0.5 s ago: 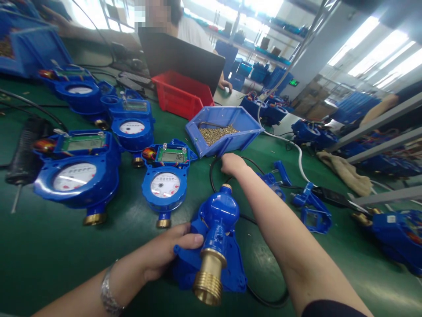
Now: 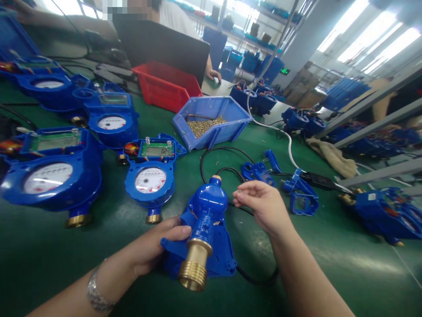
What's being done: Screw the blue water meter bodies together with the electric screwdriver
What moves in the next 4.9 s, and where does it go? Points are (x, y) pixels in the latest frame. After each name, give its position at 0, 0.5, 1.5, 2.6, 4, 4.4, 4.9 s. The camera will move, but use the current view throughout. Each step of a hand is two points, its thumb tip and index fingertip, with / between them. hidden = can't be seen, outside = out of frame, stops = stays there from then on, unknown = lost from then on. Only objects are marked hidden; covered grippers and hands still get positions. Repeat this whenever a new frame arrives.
blue water meter with brass fittings: (201, 233) (205, 233) (204, 232) (203, 230) (204, 233) (208, 245) (209, 246)
black electric screwdriver: (275, 221) (275, 221) (275, 221) hidden (260, 200) (385, 239) (320, 198)
left hand: (195, 229)/(200, 229) (199, 230)/(199, 232) (198, 231)/(197, 232) (195, 228)/(202, 225) (200, 232)/(200, 235) (203, 244)/(209, 241) (204, 242)/(210, 232)
right hand: (233, 192)/(237, 188) (224, 228)/(223, 231) (234, 264)/(229, 269) unknown

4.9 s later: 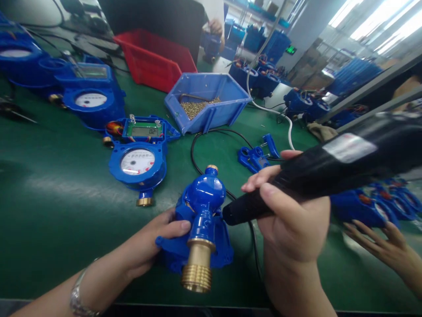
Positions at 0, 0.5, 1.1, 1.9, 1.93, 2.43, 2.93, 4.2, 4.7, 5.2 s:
blue water meter with brass fittings: (200, 226) (202, 222) (201, 228) (206, 231) (206, 231) (204, 230) (202, 237) (215, 227) (215, 218) (216, 226)
black electric screwdriver: (320, 172) (287, 173) (338, 223) (313, 255) (311, 256) (347, 278) outside hidden (275, 248) hidden
left hand: (194, 222)/(202, 214) (196, 221)/(200, 211) (195, 223)/(202, 220) (200, 227)/(205, 215) (200, 227)/(204, 215) (198, 228)/(206, 220) (205, 232)/(210, 222) (218, 227)/(220, 213) (215, 224)/(216, 210) (213, 209)/(210, 210)
right hand: (265, 184)/(291, 153) (251, 186)/(269, 167) (352, 203)/(386, 155) (291, 251)/(309, 225) (291, 252)/(308, 225) (290, 257)/(309, 209) outside/(223, 270) unknown

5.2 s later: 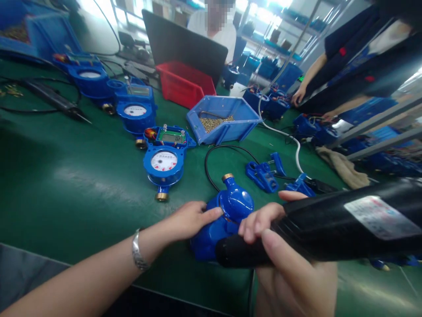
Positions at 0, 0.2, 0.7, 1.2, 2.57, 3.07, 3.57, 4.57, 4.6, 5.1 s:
black electric screwdriver: (320, 229) (349, 235) (365, 241) (359, 238) (338, 248) (337, 261) (331, 237) (279, 188) (278, 188) (300, 184)
left hand: (221, 209)/(217, 212) (215, 168)/(215, 167) (219, 141)/(215, 136) (224, 156)/(221, 148) (227, 218)/(229, 208) (228, 220)/(229, 210) (222, 220)/(226, 206) (228, 235)/(224, 214) (228, 236)/(224, 214) (228, 236)/(227, 218)
right hand: (263, 220)/(285, 194) (272, 230)/(293, 199) (274, 237)/(287, 203) (272, 238)/(288, 200) (322, 246)/(339, 199) (393, 263)/(396, 204) (377, 220)/(403, 191) (253, 184)/(269, 174) (253, 184)/(269, 174) (256, 185)/(279, 170)

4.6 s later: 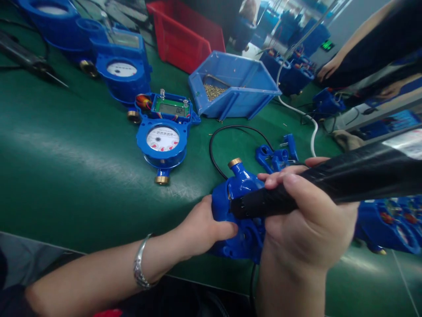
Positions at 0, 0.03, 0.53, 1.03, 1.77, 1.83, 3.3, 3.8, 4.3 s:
blue water meter with brass fittings: (239, 217) (238, 217) (239, 222) (232, 204) (231, 206) (231, 207) (268, 235) (267, 230) (246, 232)
black electric screwdriver: (326, 182) (325, 183) (369, 179) (329, 210) (310, 225) stops
left hand: (239, 227)/(233, 202) (239, 228)/(233, 202) (240, 229)/(236, 206) (224, 205)/(211, 190) (292, 234)/(271, 212) (287, 236)/(268, 214) (329, 224)/(302, 210) (275, 167)/(270, 178) (235, 186)/(229, 189)
right hand: (285, 174)/(313, 162) (284, 174)/(312, 162) (293, 177)/(330, 157) unknown

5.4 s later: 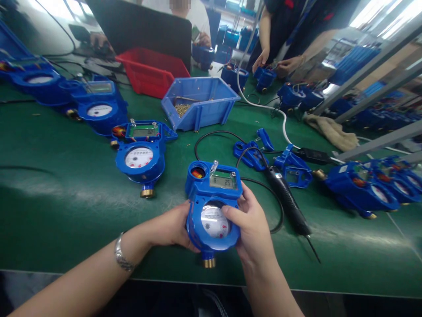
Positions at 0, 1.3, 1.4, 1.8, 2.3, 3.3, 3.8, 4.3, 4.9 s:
blue water meter with brass fittings: (213, 209) (211, 212) (211, 213) (211, 212) (211, 215) (210, 214) (211, 217) (214, 211) (212, 213)
left hand: (204, 257)/(220, 208) (215, 262)/(225, 214) (219, 263)/(224, 213) (210, 261)/(226, 224) (221, 240)/(225, 213) (217, 245)/(219, 212) (217, 246)/(220, 214) (217, 240)/(215, 211) (188, 202)/(187, 193)
right hand: (221, 206)/(232, 177) (228, 221)/(219, 207) (227, 223)/(221, 208) (200, 238)/(227, 212) (197, 231)/(217, 203) (198, 239)/(220, 211) (191, 235)/(205, 211) unknown

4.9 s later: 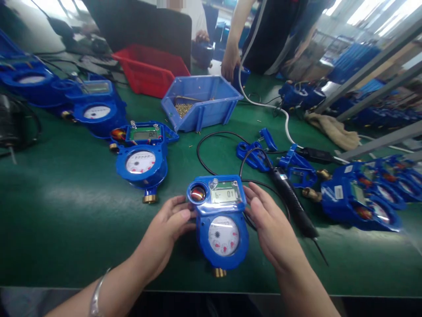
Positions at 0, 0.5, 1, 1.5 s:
blue water meter with brass fittings: (220, 220) (221, 221) (225, 220) (233, 205)
left hand: (195, 210)/(192, 199) (218, 203)/(211, 188) (212, 203)/(212, 188) (225, 196)/(221, 191)
right hand: (252, 196)/(248, 184) (232, 188)/(226, 183) (241, 179)/(231, 182) (259, 203)/(242, 183)

